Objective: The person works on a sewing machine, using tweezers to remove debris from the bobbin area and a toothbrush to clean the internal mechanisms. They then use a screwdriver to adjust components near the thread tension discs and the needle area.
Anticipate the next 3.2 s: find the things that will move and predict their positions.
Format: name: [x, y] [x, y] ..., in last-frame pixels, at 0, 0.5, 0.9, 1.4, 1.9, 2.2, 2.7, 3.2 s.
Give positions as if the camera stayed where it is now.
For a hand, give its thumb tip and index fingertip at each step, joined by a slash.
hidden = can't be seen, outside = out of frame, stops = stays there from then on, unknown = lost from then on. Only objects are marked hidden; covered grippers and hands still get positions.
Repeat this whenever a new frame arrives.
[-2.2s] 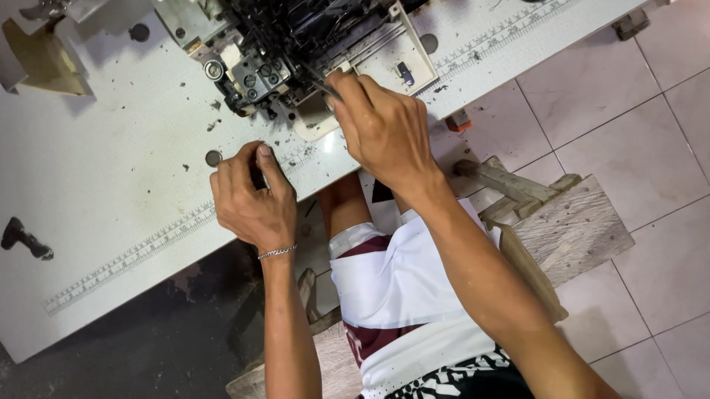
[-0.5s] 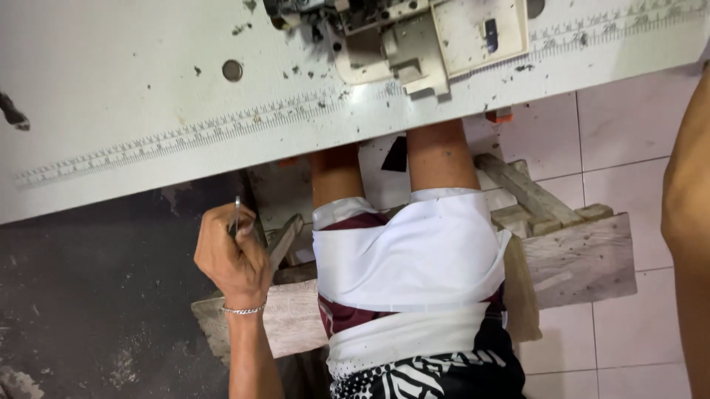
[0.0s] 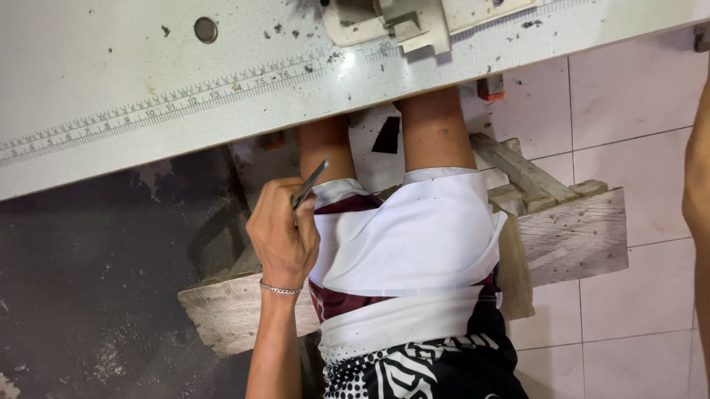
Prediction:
metal tweezers: [308, 185] [410, 128] [464, 63] outside outside outside outside outside
left hand: [312, 201]/[308, 202] [378, 138]/[355, 137] [212, 35]/[209, 66] [174, 32]/[179, 72] [175, 33]/[178, 73] [174, 32]/[179, 71] [175, 31]/[180, 65] [174, 33]/[182, 66]

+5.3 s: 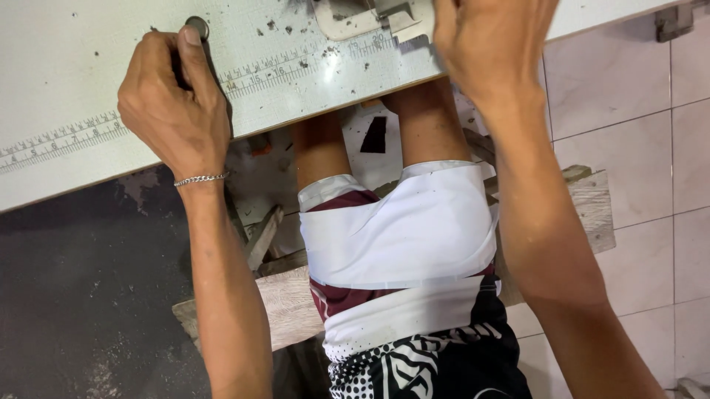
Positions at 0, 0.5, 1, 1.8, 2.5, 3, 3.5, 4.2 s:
metal tweezers: hidden hidden hidden [551, 39] outside outside outside outside
left hand: [183, 28]/[188, 61] [179, 27]/[183, 67] [182, 27]/[188, 64] outside outside outside outside outside

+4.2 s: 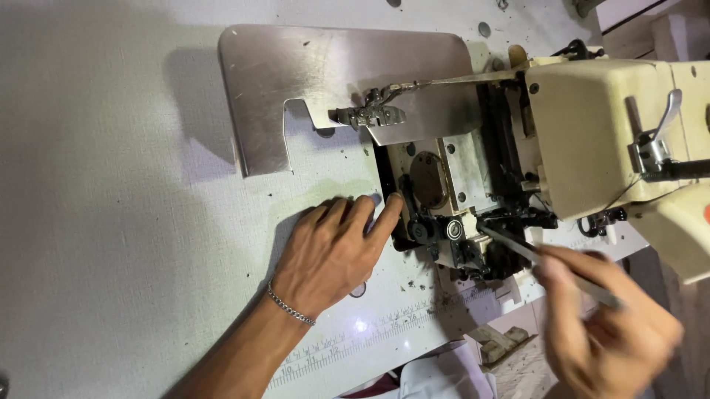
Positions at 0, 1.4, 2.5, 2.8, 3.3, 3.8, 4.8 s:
metal tweezers: [549, 265] [546, 275] [529, 258] [557, 253] [531, 264] [541, 266] [516, 246]
left hand: [359, 218]/[391, 193] [363, 216]/[387, 193] [358, 207]/[386, 191] [357, 209]/[385, 193] [352, 210]/[386, 190] [357, 214]/[386, 191] [382, 212]/[390, 186]
right hand: [548, 261]/[548, 249] [559, 272]/[545, 264] [543, 281]/[535, 269] [578, 273]/[562, 251] [526, 260]/[520, 247] [541, 273]/[536, 259] [511, 244]/[512, 231]

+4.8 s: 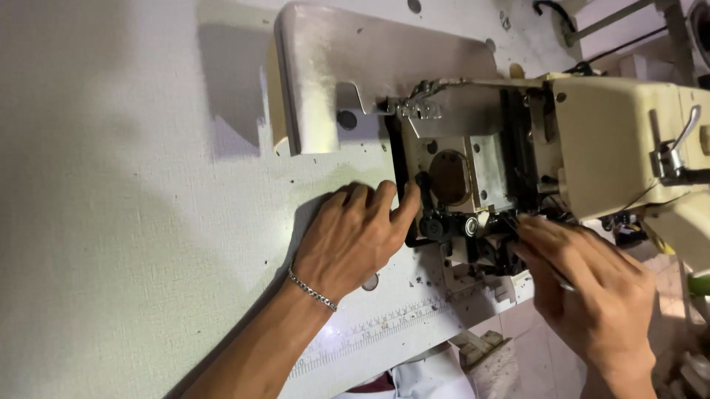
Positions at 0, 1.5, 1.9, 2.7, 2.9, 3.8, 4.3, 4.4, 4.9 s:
metal tweezers: [530, 246] [573, 252] [558, 272] [561, 289] [539, 334] [527, 274] [532, 270] [532, 269] [553, 267]
left hand: [397, 210]/[408, 185] [391, 214]/[407, 186] [379, 213]/[405, 189] [390, 212]/[414, 193] [463, 283]/[470, 257] [407, 205]/[422, 197] stops
right hand: [525, 244]/[528, 232] [568, 265]/[569, 253] [556, 294]/[563, 262] [550, 322]/[563, 294] outside/[544, 343] [533, 299]/[533, 287] [538, 295]/[541, 284] [540, 295]/[543, 282] [557, 291]/[564, 280]

